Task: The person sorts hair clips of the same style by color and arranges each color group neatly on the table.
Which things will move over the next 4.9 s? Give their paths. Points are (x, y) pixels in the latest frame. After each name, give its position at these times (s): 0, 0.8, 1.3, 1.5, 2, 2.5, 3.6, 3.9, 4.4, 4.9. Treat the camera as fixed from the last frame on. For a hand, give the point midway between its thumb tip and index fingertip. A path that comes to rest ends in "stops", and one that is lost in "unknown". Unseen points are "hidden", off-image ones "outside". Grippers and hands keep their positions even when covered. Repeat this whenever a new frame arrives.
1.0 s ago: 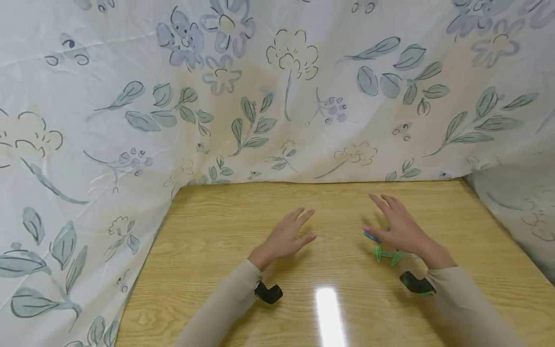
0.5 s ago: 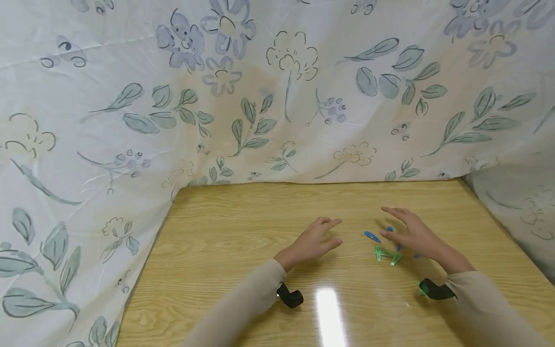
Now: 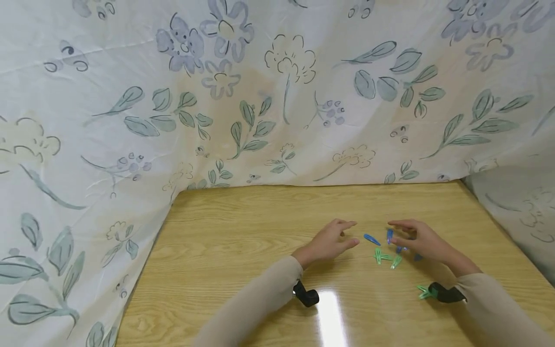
blue hair clip: (372, 240) (372, 240) (372, 240) (375, 239) (379, 242) (382, 241) (380, 236) (379, 234) (377, 232) (340, 223)
left hand: (361, 233) (371, 234) (375, 234) (377, 238) (387, 244) (390, 242) (386, 238) (387, 241) (383, 233) (345, 224)

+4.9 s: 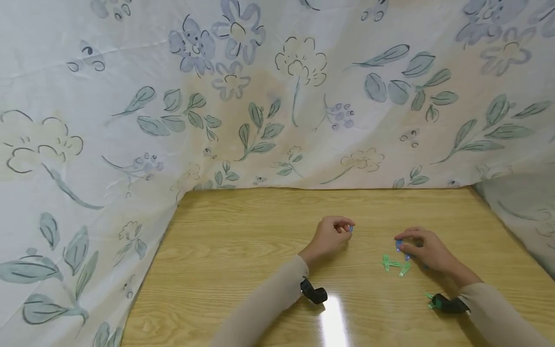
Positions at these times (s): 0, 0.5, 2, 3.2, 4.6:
blue hair clip: (351, 228) (318, 219) (289, 219) stops
left hand: (356, 229) (321, 219) (294, 220) stops

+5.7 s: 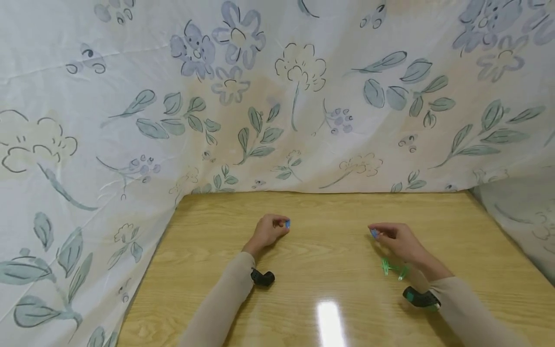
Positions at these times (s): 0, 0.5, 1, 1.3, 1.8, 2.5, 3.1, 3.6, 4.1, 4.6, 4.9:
blue hair clip: (375, 233) (352, 226) (334, 225) (325, 224) (310, 223) (295, 224) stops
right hand: (376, 232) (353, 225) (335, 223) (325, 222) (310, 221) (295, 225) (294, 223) (295, 224) (295, 223) (301, 223) (307, 225)

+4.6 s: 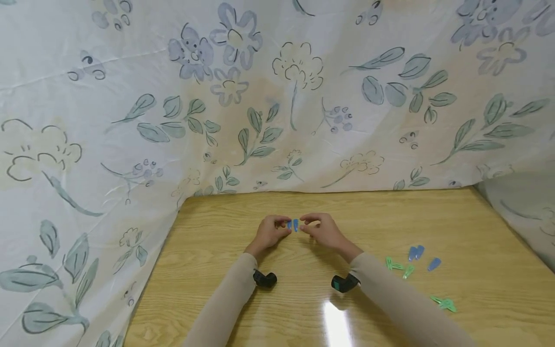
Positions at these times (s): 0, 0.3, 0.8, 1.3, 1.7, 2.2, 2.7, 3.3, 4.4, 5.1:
blue hair clip: (412, 253) (412, 253) (412, 253) (412, 253) (412, 253) (412, 253) (412, 253) (412, 254) (405, 251) (398, 250)
right hand: (302, 223) (308, 225) (329, 232) (356, 236) (377, 239) (401, 246) (416, 255) (421, 254) (405, 253) (398, 253)

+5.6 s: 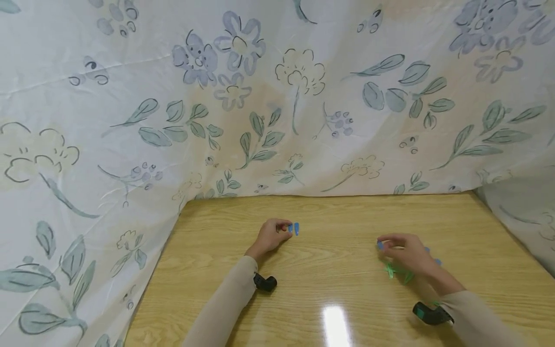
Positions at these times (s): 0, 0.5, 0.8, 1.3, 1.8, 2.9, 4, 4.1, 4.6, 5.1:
blue hair clip: (381, 246) (355, 238) (339, 235) (318, 231) (304, 228) stops
right hand: (381, 246) (357, 238) (341, 235) (319, 232) (306, 229) (304, 229) (304, 227) (304, 227) (308, 223) (315, 216)

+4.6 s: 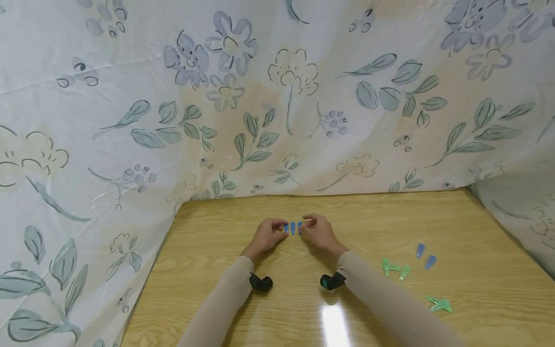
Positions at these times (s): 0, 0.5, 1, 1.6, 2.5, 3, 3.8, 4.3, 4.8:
right hand: (303, 223) (310, 216) (318, 216) (330, 221) (364, 225) (387, 227) (419, 236) (424, 247) (418, 248)

